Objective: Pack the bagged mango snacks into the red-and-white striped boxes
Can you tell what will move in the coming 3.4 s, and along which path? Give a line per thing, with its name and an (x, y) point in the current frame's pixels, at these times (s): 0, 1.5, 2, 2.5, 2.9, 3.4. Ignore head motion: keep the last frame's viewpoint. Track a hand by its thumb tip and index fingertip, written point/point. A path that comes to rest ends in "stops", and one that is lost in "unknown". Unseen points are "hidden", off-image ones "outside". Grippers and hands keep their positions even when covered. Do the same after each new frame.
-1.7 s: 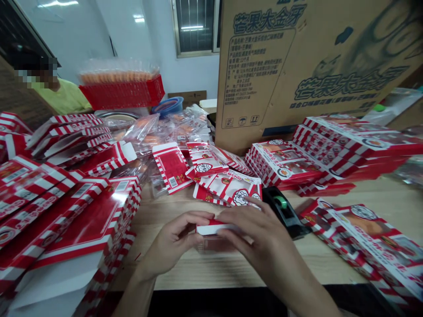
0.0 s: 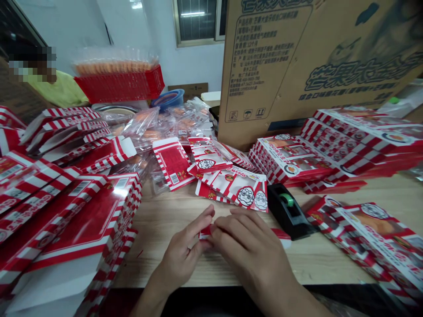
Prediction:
red-and-white striped snack box: (235, 235) (234, 235) (239, 237) (248, 239) (250, 236) (254, 243)
left hand: (208, 241)/(211, 219) (216, 232)/(224, 232) (217, 241)/(226, 245) (230, 251)/(239, 249) (235, 258)/(244, 255) (246, 268)/(257, 271)
right hand: (217, 236)/(209, 238) (268, 251)/(257, 242) (311, 215)/(306, 221) (309, 232)/(306, 239) (308, 231)/(305, 243) (281, 259)/(298, 223)

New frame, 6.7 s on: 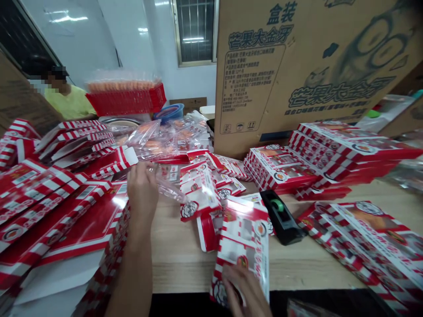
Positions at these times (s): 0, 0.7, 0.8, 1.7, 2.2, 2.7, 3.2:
red-and-white striped snack box: (241, 251) (226, 285) (226, 285) (225, 281) (224, 278) (232, 295) (244, 304)
clear bag of mango snacks: (165, 183) (192, 226) (212, 240) (233, 273) (322, 216) (260, 207) (265, 218)
left hand: (146, 173)/(155, 168) (141, 184)/(126, 185) (169, 199)/(156, 199) (208, 217)/(214, 211) (201, 221)/(199, 226) (212, 239)/(207, 240) (226, 279)/(209, 267)
right hand: (224, 281)/(219, 267) (240, 244)/(219, 227) (269, 239)/(238, 229) (276, 293)/(269, 269) (295, 223)/(296, 217) (260, 233)/(254, 222) (274, 255)/(263, 242)

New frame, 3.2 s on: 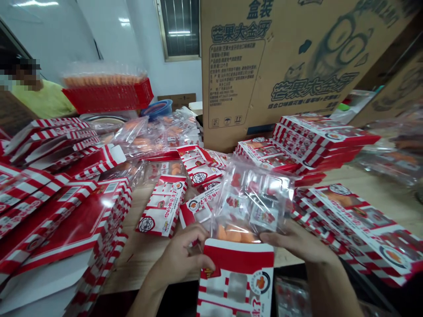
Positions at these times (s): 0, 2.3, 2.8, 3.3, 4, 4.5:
red-and-white striped snack box: (235, 284) (238, 263) stops
red-and-white striped snack box: (200, 208) (205, 207) (248, 184) (200, 259) (200, 259) (205, 259)
red-and-white striped snack box: (162, 205) (162, 205) (162, 205) (162, 205) (160, 248) (145, 213)
clear bag of mango snacks: hidden hidden (141, 151) (185, 165) (278, 195) (291, 195)
right hand: (260, 236)/(250, 227) (229, 206)/(234, 206) (251, 211)/(252, 215) unknown

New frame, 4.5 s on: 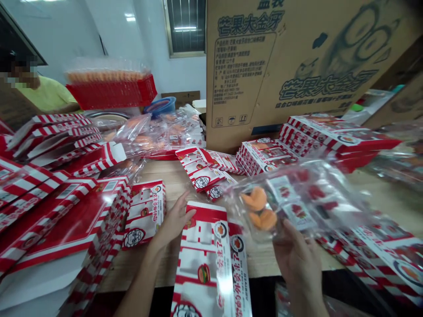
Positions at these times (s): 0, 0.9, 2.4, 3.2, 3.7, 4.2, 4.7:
red-and-white striped snack box: (204, 262) (217, 279) (220, 283) (220, 264) hidden hidden hidden
red-and-white striped snack box: (144, 213) (144, 213) (144, 213) (146, 211) (218, 253) (218, 259) (219, 262)
clear bag of mango snacks: (297, 201) (240, 200) (222, 226) hidden hidden hidden hidden
clear bag of mango snacks: hidden hidden hidden hidden hidden (133, 168) (207, 172)
left hand: (195, 210)/(191, 195) (194, 227)/(191, 237) (200, 229)/(191, 242) (170, 207)/(167, 199) (187, 191)/(184, 184) (139, 160)/(141, 162) (187, 173)/(185, 171)
right hand: (283, 215)/(287, 213) (247, 220)/(243, 211) (244, 246)/(239, 243) (239, 218)/(238, 215) (235, 218)/(248, 197) (242, 250)/(237, 231) (268, 217)/(262, 204)

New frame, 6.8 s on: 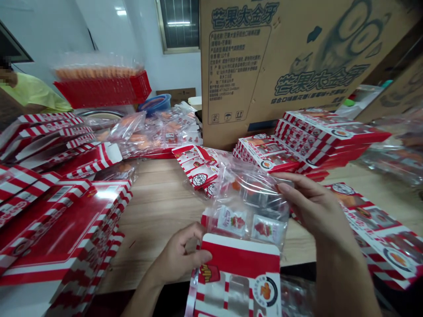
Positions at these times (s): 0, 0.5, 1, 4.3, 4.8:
red-and-white striped snack box: (237, 282) (229, 284) (230, 286) (144, 234) (144, 234)
red-and-white striped snack box: (194, 166) (194, 166) (194, 166) hidden (229, 296)
clear bag of mango snacks: hidden hidden hidden (193, 174) (200, 188)
left hand: (211, 252)/(205, 253) (203, 237)/(192, 248) (203, 234)/(193, 245) (199, 176)/(195, 176) unknown
right hand: (274, 186)/(269, 179) (252, 264)/(242, 264) (251, 251)/(248, 261) unknown

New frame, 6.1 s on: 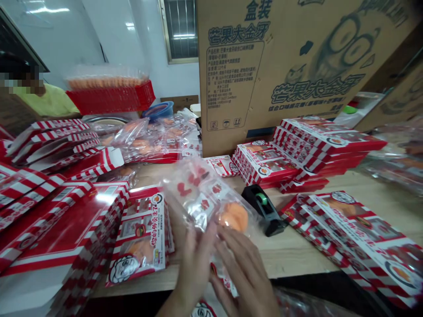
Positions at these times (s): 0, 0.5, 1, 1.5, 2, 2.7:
red-and-white striped snack box: (215, 295) (213, 272) (241, 282) (223, 275) (224, 280) (227, 290)
clear bag of mango snacks: (208, 201) (255, 205) (286, 195) (318, 218) (328, 219) (259, 204)
left hand: (216, 226)/(212, 213) (203, 216)/(198, 207) (246, 247)/(242, 228) (217, 239)/(216, 222) unknown
right hand: (222, 271)/(214, 248) (259, 222)/(255, 216) (268, 209)/(270, 206) (255, 222)/(251, 210) (256, 232)/(251, 218) (264, 225)/(254, 216)

